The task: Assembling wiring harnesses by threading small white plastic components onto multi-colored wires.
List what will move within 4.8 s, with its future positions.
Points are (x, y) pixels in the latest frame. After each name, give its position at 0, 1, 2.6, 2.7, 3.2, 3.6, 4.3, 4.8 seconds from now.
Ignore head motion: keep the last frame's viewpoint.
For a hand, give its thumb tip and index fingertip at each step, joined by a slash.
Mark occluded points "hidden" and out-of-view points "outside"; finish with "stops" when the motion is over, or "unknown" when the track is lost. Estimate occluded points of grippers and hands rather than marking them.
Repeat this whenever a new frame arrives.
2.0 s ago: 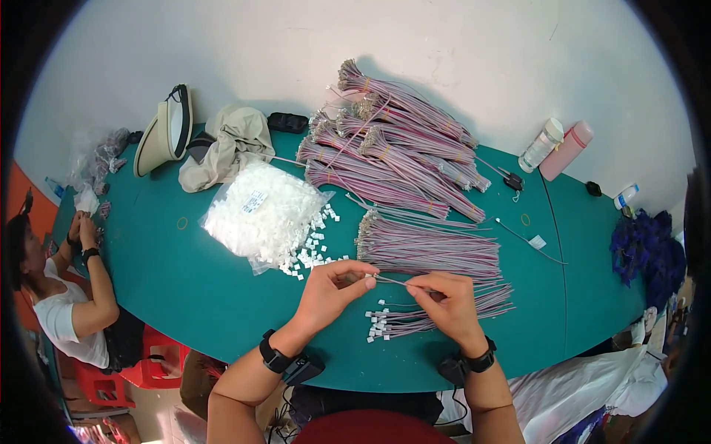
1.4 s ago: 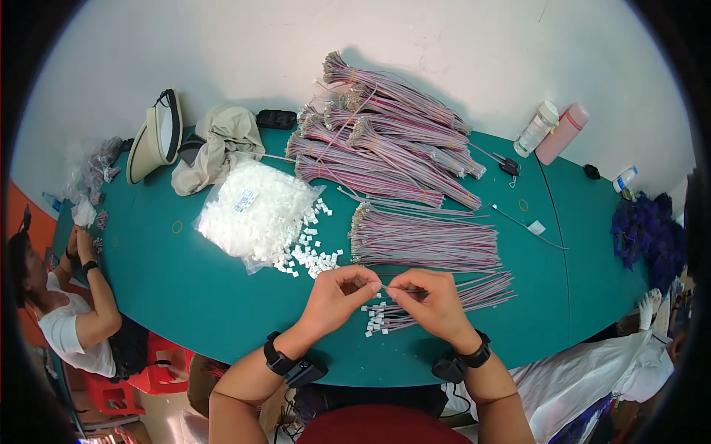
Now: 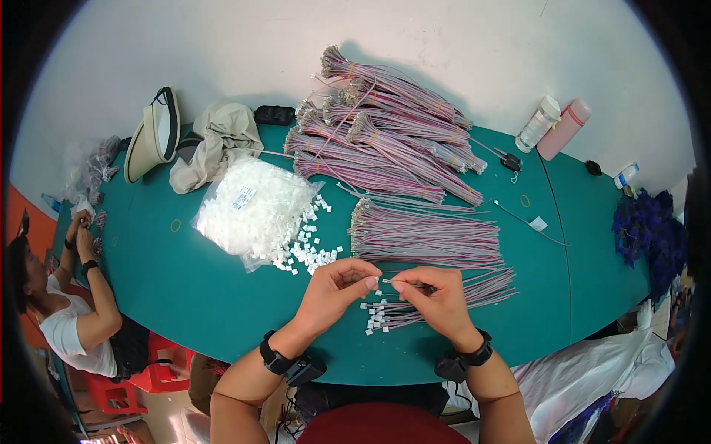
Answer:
pink and grey wire: (439, 289) (440, 290) (437, 299) (439, 299) (438, 303) (438, 303) (438, 301) (443, 299)

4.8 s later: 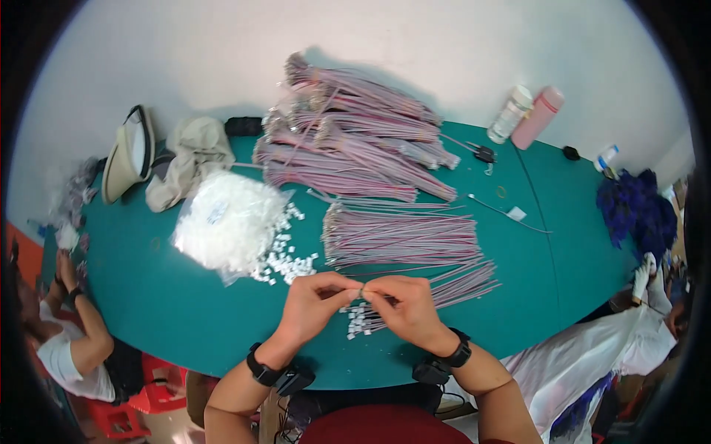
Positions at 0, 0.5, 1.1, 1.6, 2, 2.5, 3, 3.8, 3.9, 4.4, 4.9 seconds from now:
thin wire with white connector and paper tag: (513, 216) (513, 216) (513, 216) (513, 216) (513, 216) (513, 216) (514, 211) (352, 297) stops
left hand: (356, 293)/(358, 286) (355, 295)/(358, 286) (357, 295)/(362, 287) (355, 294)/(358, 278) (355, 295)/(356, 282) (351, 297)/(349, 292) (353, 296)/(355, 285) (343, 280)/(350, 274) (342, 279)/(349, 278) stops
right hand: (368, 296)/(367, 291) (367, 295)/(366, 289) (368, 293)/(365, 287) (370, 288)/(367, 284) (368, 294)/(364, 290) (399, 284)/(402, 271) (517, 217)/(521, 206) (381, 289)/(358, 293) (381, 288)/(357, 291) (381, 292)/(364, 295) (376, 302)/(363, 281)

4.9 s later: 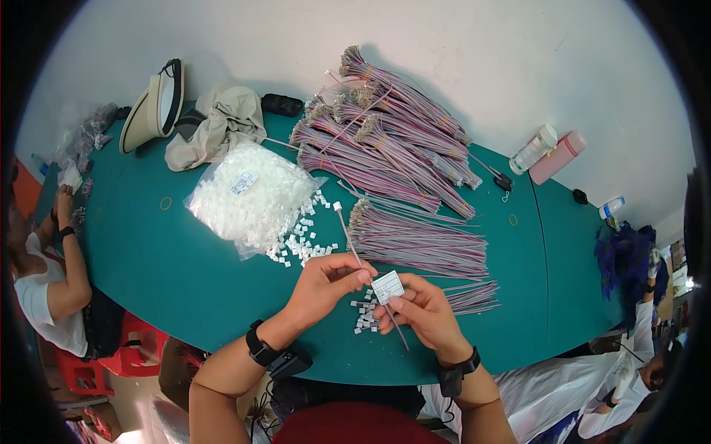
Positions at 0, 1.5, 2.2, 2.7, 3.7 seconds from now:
thin wire with white connector and paper tag: (377, 289) (392, 317) (414, 313) (437, 286) (435, 290)
right hand: (393, 301)/(383, 279) (390, 318)/(384, 314) (407, 313)/(399, 308) (427, 287)/(425, 281) (417, 288)/(415, 287)

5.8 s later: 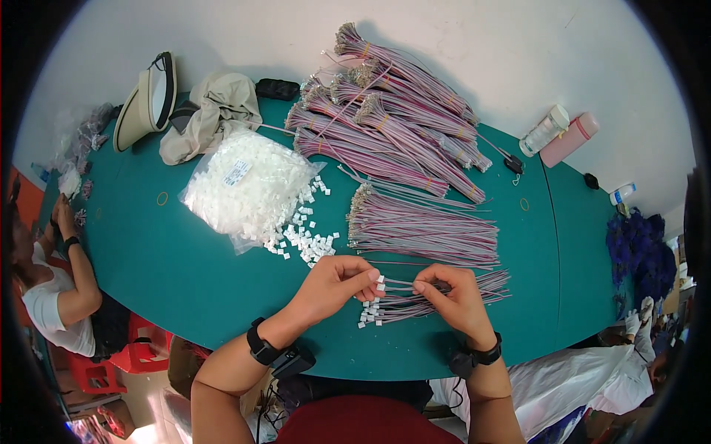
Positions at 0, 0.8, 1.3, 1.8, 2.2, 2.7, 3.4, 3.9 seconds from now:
thin wire with white connector and paper tag: (442, 289) (442, 289) (442, 292) (441, 287) (455, 283) (543, 246) stops
small bunch of wires with white connectors: (428, 304) (428, 304) (428, 304) (428, 304) (428, 304) (445, 301) (437, 313) (438, 308)
right hand: (417, 284)/(418, 282) (420, 286)/(419, 285) (417, 289)/(418, 287) (418, 281)/(418, 280) (435, 276)/(435, 273) (534, 227)/(535, 223) (443, 323)/(443, 296) (390, 269)/(392, 257)

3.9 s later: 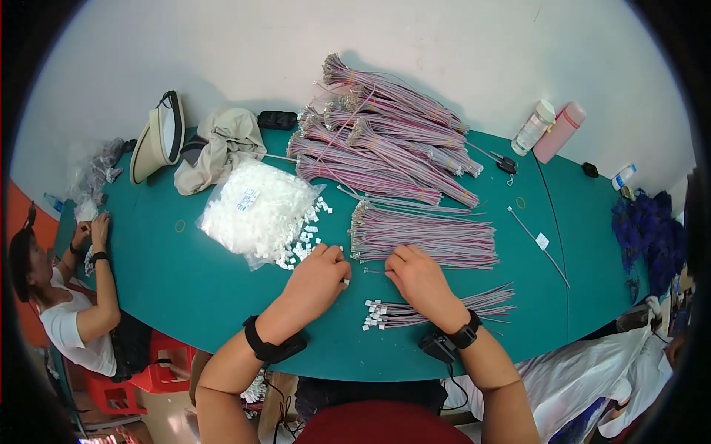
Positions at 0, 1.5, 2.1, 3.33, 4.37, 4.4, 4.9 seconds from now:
pink and grey wire: (428, 273) (443, 286) (442, 286) (429, 287) (427, 287) (427, 287) (434, 287)
small white plastic connector: (345, 282) (379, 286) (379, 285) (373, 282) (369, 279) (369, 279) (374, 282)
left hand: (341, 286)/(346, 274) (378, 288)/(380, 285) (377, 288)/(378, 285) (376, 284)/(375, 281) stops
right hand: (391, 278)/(392, 266) (391, 287)/(392, 283) (394, 283)/(394, 278) (399, 285)/(394, 282) stops

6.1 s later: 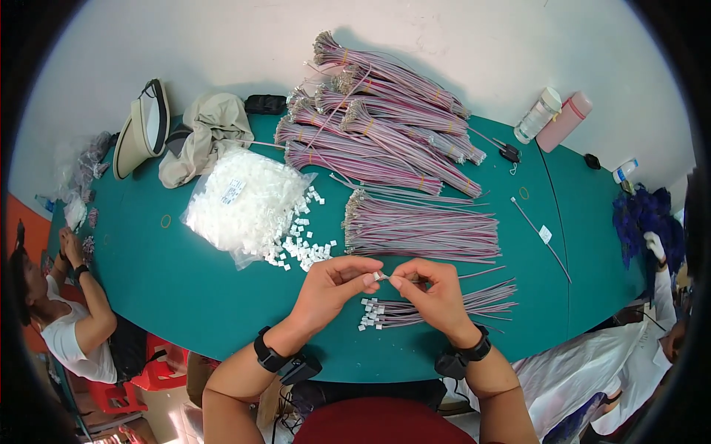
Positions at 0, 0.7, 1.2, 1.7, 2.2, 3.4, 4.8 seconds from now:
left hand: (372, 278)/(380, 270) (371, 275)/(379, 270) (373, 281)/(382, 267) (373, 280)/(379, 268) (372, 282)/(373, 274) (372, 286)/(374, 279) (373, 288)/(373, 282)

